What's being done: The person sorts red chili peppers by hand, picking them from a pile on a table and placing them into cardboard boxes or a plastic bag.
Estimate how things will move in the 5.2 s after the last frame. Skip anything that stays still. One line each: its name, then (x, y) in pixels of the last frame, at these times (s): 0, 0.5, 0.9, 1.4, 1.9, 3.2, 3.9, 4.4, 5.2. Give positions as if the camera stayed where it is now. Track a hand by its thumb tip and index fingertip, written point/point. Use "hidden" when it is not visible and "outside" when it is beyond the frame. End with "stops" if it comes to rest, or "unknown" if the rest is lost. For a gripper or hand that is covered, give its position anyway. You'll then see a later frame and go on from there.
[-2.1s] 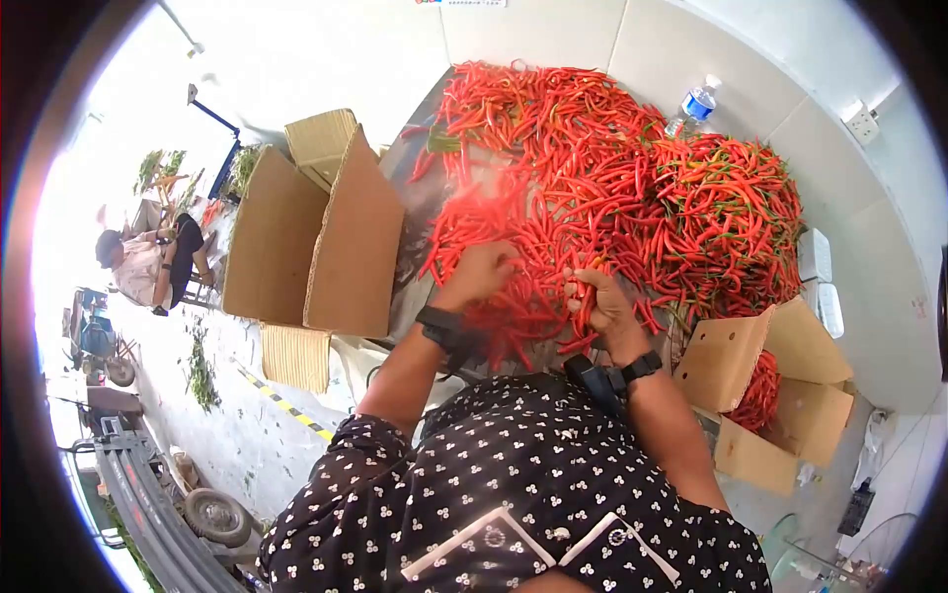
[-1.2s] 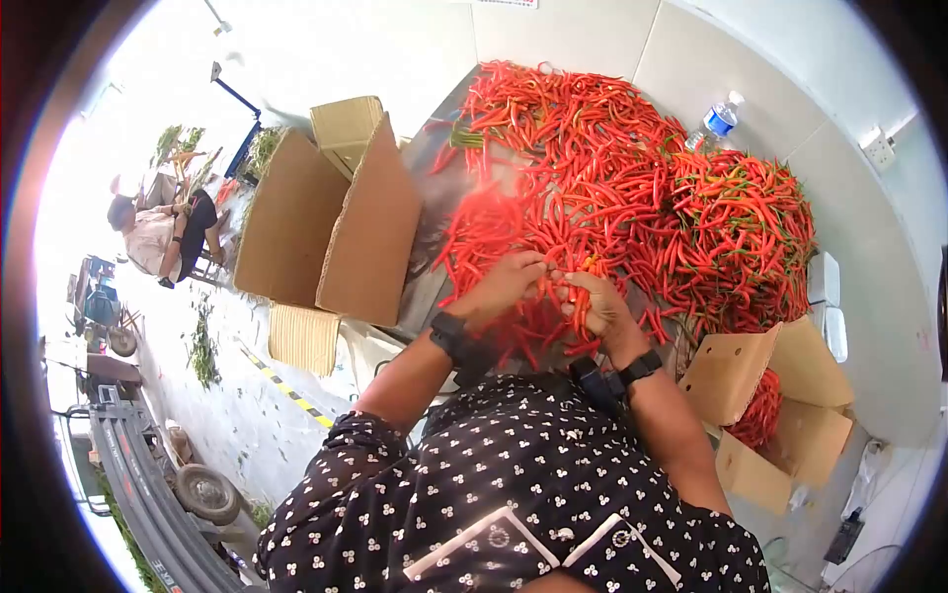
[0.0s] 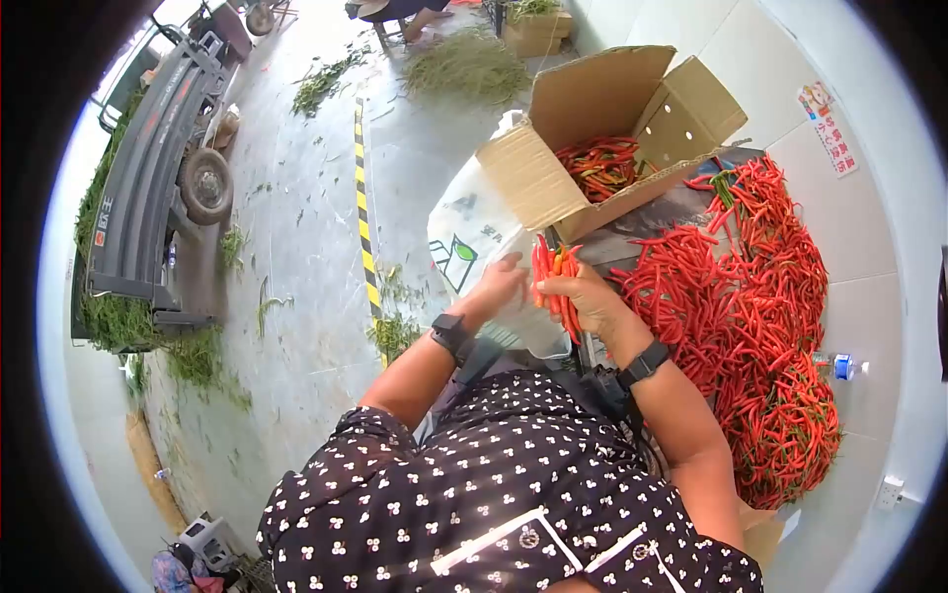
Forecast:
handful of red and orange chili peppers: (555, 282) (543, 283) (501, 300) hidden hidden hidden hidden hidden hidden
white plastic bag: (496, 267) (489, 269) (497, 284) (574, 289) (574, 289) hidden hidden hidden hidden
left hand: (523, 269)/(526, 256) (503, 280)/(491, 282) (484, 318)/(479, 326) (636, 297)/(610, 291) (624, 370)/(629, 368) (673, 369)/(672, 361) (684, 354)/(686, 357) (682, 363)/(683, 360) (645, 395)/(670, 390)
right hand: (541, 282)/(538, 274) (524, 283)/(526, 281) (513, 297)/(528, 267) (638, 313)/(629, 303) (668, 386)/(659, 391) (686, 397)/(688, 391) (686, 374)/(693, 377) (730, 393)/(726, 388) (680, 433)/(691, 425)

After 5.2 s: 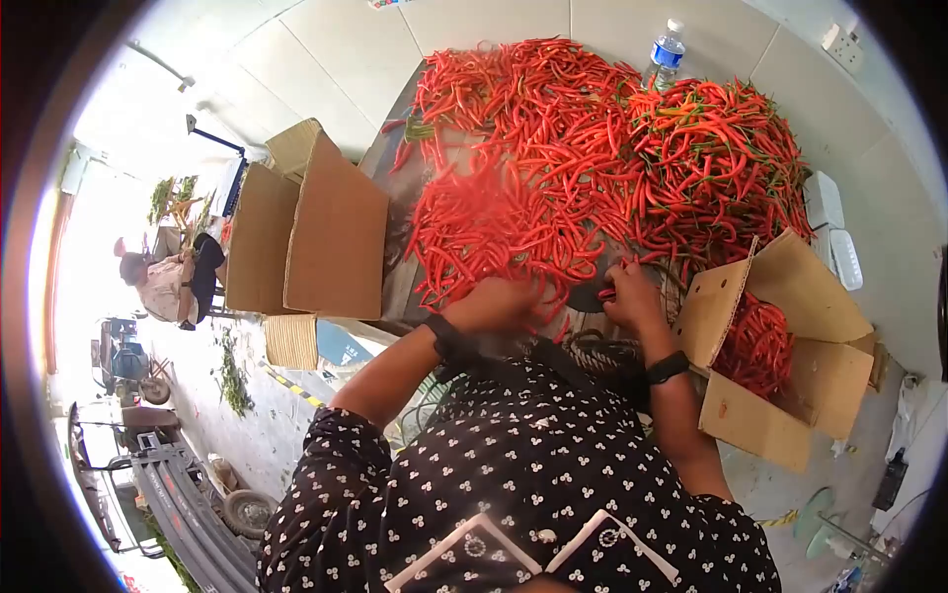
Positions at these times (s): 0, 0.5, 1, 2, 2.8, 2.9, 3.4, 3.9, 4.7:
handful of red chili peppers: (609, 291) (601, 279) (609, 280) (619, 280) (620, 272) (620, 272) (613, 279) (600, 272) (597, 250)
left hand: (529, 326)/(544, 295) (549, 269)/(547, 276) (587, 277)/(598, 272) (594, 263)/(597, 241) (619, 273)/(621, 257) (622, 269)/(623, 253) (552, 249)/(561, 225) (564, 236)/(561, 238) (604, 211)/(609, 212)
right hand: (611, 299)/(611, 280) (600, 252)/(595, 257) (614, 244)/(606, 245) (624, 248)/(618, 250) (637, 240)/(616, 243) (631, 241)/(616, 241) (614, 250)/(610, 252) (598, 246)/(588, 250) (591, 223)/(585, 223)

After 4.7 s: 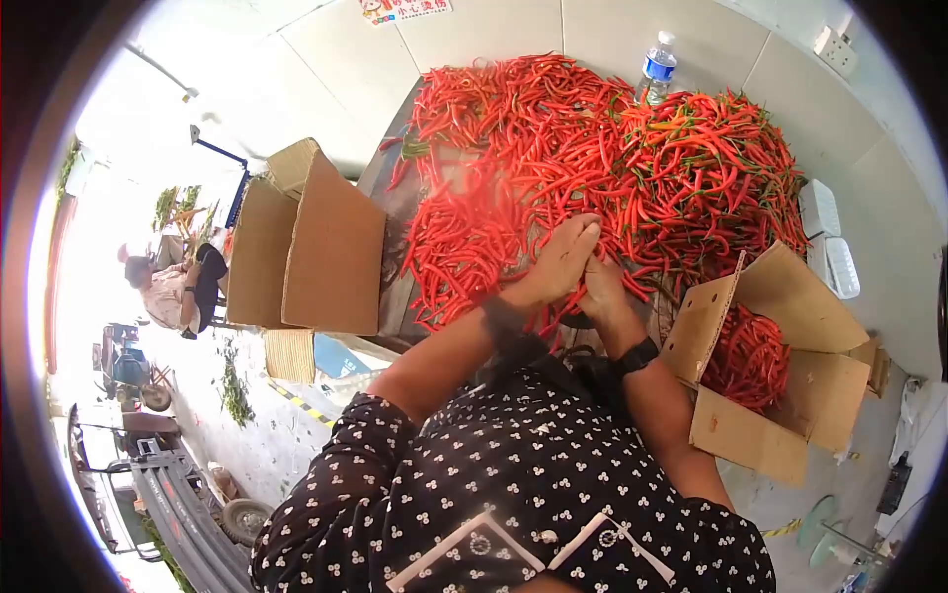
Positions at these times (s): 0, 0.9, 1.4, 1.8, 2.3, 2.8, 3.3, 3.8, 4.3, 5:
open cardboard box with holes, holding red chilies: (766, 360) (771, 363) (770, 364) (698, 187) (509, 112) stops
handful of red chili peppers: (587, 267) (804, 331) hidden hidden hidden hidden hidden hidden hidden hidden
left hand: (591, 229)/(598, 229) (737, 329)/(728, 284) (694, 328)/(692, 332) (485, 137)/(497, 110) (409, 141)/(409, 127) (533, 317)/(527, 307) (548, 331)/(541, 318) (544, 327)/(538, 313) stops
right hand: (581, 240)/(575, 240) (804, 337)/(810, 326) (830, 418)/(830, 415) (860, 251)/(862, 243) (628, 106)/(620, 109) (611, 299)/(622, 292) (604, 291)/(612, 287) (669, 291)/(679, 285) (643, 269)/(645, 257) (609, 246)/(614, 230)

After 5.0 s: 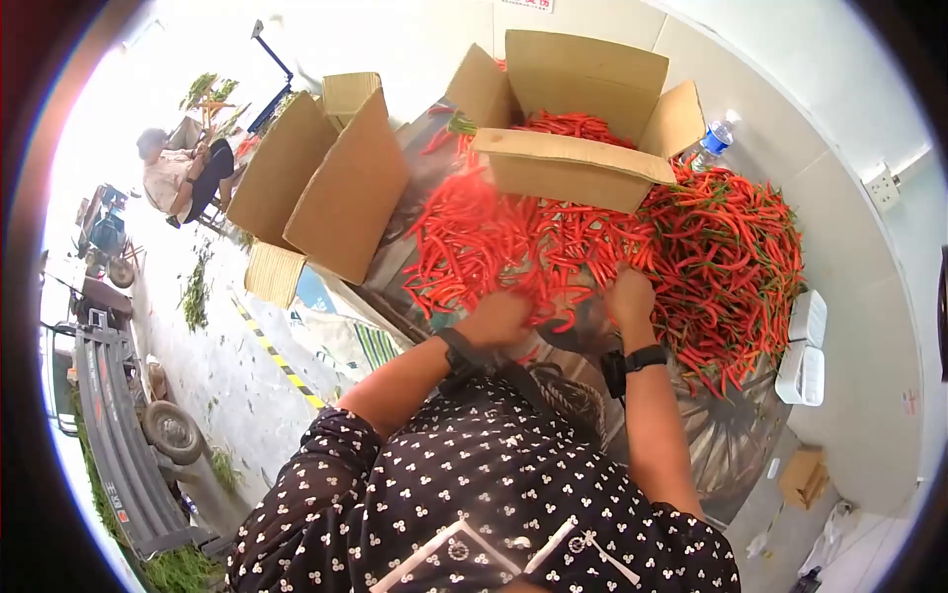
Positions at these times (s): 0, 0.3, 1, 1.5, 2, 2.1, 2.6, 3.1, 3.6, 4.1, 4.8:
small bunch of red chili peppers: hidden hidden hidden hidden hidden hidden (538, 289) (521, 287) (512, 294) stops
left hand: (523, 328)/(520, 317) (525, 331)/(521, 317) (524, 305)/(514, 295) (518, 284)/(519, 279) (534, 284)/(538, 280) (538, 286)/(543, 284) (535, 253)/(555, 268) (521, 255)/(536, 269) (521, 269)/(533, 272) (522, 274)/(535, 272) (521, 279)/(532, 274)
right hand: (611, 282)/(620, 269) (606, 294)/(616, 281) (609, 319)/(617, 315) (626, 291)/(620, 291) (582, 285)/(598, 275) (579, 285)/(591, 282) (545, 262)/(540, 265) (612, 311)/(615, 300) (628, 331)/(640, 326) (618, 330)/(621, 320) (628, 282)/(629, 261)

